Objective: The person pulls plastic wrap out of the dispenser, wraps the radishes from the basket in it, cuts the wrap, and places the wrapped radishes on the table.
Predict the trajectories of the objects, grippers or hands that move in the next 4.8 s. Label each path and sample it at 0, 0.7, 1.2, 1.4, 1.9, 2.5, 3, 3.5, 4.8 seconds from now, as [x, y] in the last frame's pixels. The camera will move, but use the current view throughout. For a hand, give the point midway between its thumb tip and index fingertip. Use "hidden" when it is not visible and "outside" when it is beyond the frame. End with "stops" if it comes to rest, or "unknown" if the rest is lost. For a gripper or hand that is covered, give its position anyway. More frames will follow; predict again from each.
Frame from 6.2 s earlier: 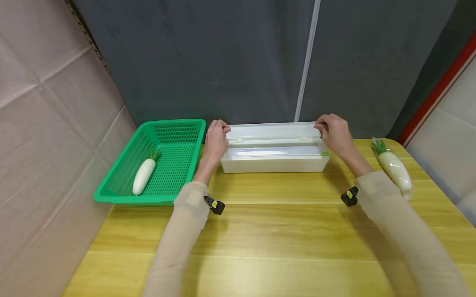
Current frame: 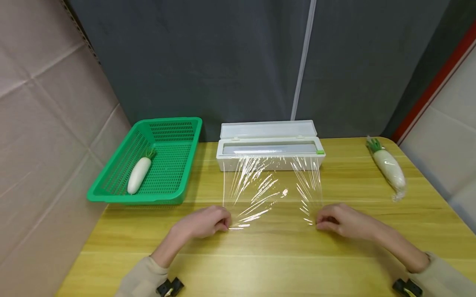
left hand: [226, 232] [228, 235] [226, 218] [224, 206] [202, 173] [171, 157] [155, 154] [146, 153] [147, 175]

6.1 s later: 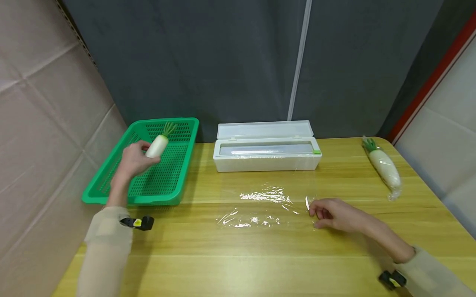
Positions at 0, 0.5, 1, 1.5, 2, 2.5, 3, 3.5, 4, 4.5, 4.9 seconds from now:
white radish with green top: [157, 147] [173, 140] [195, 144] [221, 156] [245, 174] [266, 188] [272, 191] [271, 191] stops
left hand: [153, 153] [168, 144] [191, 148] [217, 161] [241, 179] [263, 191] [271, 193] [270, 193] [260, 191] [242, 197] [231, 215]

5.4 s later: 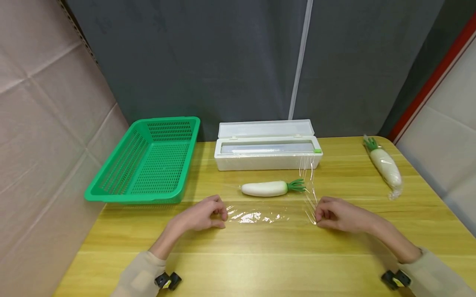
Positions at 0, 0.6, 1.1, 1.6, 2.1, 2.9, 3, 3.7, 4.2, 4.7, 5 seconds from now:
white radish with green top: [269, 189] [269, 189] [269, 189] [269, 189] [269, 189] [268, 185] stops
clear plastic wrap sheet: [269, 200] [270, 197] [270, 189] [269, 182] [269, 179] stops
left hand: [225, 226] [223, 218] [221, 203] [221, 184] [223, 175] [226, 177] [226, 177] [226, 179] [226, 179] [225, 177] [222, 174]
right hand: [319, 226] [321, 216] [324, 200] [323, 185] [320, 174] [315, 175] [314, 176] [314, 178] [314, 178] [317, 178] [319, 173]

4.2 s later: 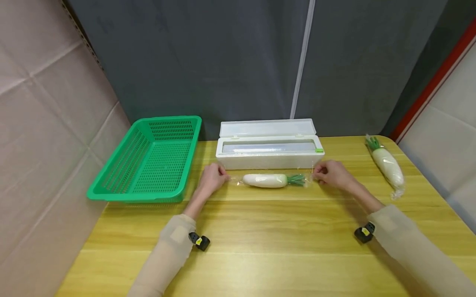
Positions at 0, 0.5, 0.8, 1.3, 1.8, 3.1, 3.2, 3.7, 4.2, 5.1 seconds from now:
left hand: [227, 178] [226, 177] [224, 173] [231, 163] [248, 159] [288, 156] [292, 155] [311, 151] [321, 150] [316, 151]
right hand: [316, 178] [318, 177] [320, 173] [330, 157] [319, 152] [311, 150] stops

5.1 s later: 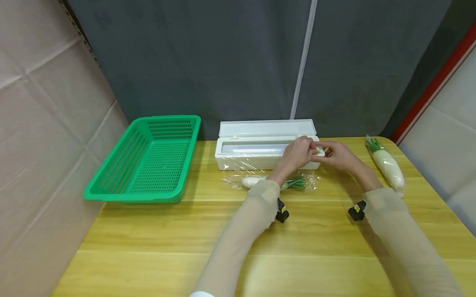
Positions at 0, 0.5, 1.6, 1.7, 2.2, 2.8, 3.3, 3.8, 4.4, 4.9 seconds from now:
left hand: [317, 152] [314, 152] [297, 152] [294, 152] [275, 152] [259, 152] [243, 152] [233, 152] [223, 152] [219, 152]

